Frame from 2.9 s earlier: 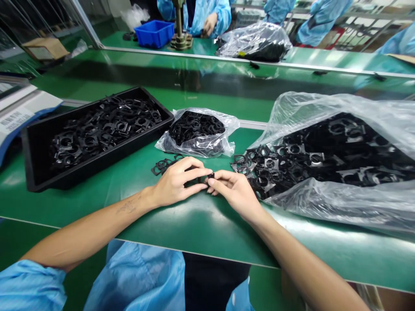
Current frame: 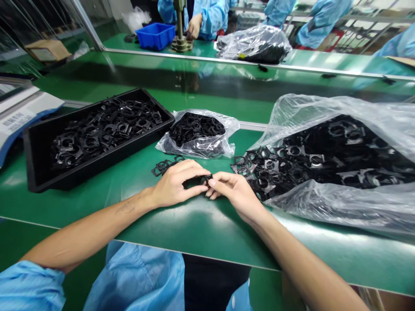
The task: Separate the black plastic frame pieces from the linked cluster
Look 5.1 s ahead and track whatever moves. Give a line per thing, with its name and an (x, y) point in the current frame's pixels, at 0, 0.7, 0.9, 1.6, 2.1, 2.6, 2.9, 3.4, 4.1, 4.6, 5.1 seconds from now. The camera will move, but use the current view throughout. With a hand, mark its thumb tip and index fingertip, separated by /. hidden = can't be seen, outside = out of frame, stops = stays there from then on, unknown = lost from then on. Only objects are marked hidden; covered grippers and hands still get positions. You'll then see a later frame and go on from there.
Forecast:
left hand: (207, 186)/(211, 175) (203, 178)/(209, 169) (203, 178)/(209, 166) (205, 181)/(208, 171) (206, 184)/(209, 175) stops
right hand: (205, 178)/(208, 188) (208, 176)/(209, 182) (210, 174)/(210, 179) (209, 173)/(212, 184) (207, 177)/(209, 184) (206, 176)/(209, 187) stops

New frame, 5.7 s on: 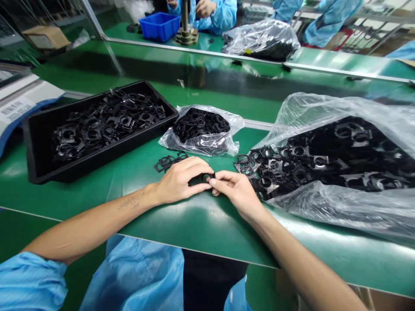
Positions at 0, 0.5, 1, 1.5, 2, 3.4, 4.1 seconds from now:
left hand: (211, 184)/(214, 175) (210, 183)/(214, 173) (210, 184)/(214, 175) (209, 185)/(213, 175) (209, 185)/(213, 175) (211, 181)/(213, 168) (207, 175)/(208, 174)
right hand: (207, 179)/(212, 184) (207, 178)/(212, 183) (207, 177)/(213, 185) (207, 178)/(212, 184) (206, 180)/(211, 184) (213, 174)/(218, 186) (215, 176)/(209, 174)

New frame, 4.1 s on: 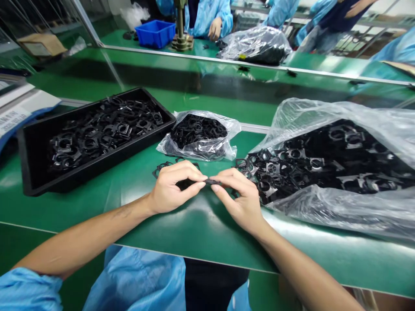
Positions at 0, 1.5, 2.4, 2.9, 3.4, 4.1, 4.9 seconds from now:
right hand: (213, 183)/(207, 180) (221, 177)/(210, 173) (221, 179)/(209, 173) (221, 179)/(209, 174) (217, 180)/(208, 178) (213, 184)/(205, 183) (214, 179)/(214, 184)

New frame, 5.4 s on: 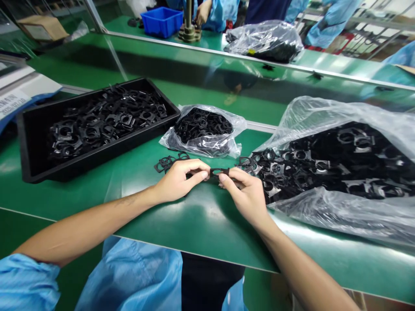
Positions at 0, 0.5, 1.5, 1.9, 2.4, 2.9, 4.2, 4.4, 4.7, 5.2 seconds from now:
black plastic frame piece: (219, 173) (218, 177) (218, 174) (216, 175) (217, 179) (216, 177) (216, 178) (217, 177) (217, 178) (213, 180)
left hand: (209, 172)/(209, 178) (214, 181)/(209, 181) (211, 176)/(205, 180) (211, 178)/(208, 180) (215, 186)/(209, 187) (211, 180)/(211, 182) (215, 177)/(212, 180) (215, 180)/(213, 178) (215, 182)/(213, 181) (216, 177)/(210, 177)
right hand: (218, 173)/(219, 187) (217, 177)/(217, 186) (217, 173)/(220, 192) (216, 177)/(215, 183) (217, 182)/(220, 191) (214, 176)/(218, 181) (214, 174)/(220, 192) (215, 174)/(218, 187) (214, 176)/(218, 187) (208, 185)/(213, 187)

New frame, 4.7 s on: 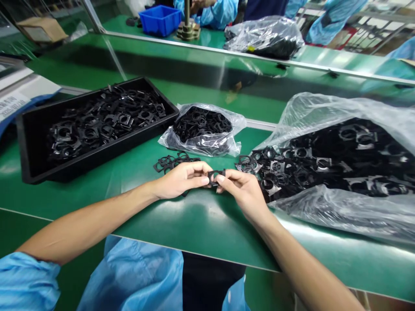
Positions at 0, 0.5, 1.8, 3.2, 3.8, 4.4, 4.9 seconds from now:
right hand: (213, 175)/(217, 186) (207, 184)/(212, 187) (217, 176)/(214, 180) (214, 176)/(219, 186) (214, 177)/(216, 184) (215, 174)/(216, 182) (216, 173)/(220, 184)

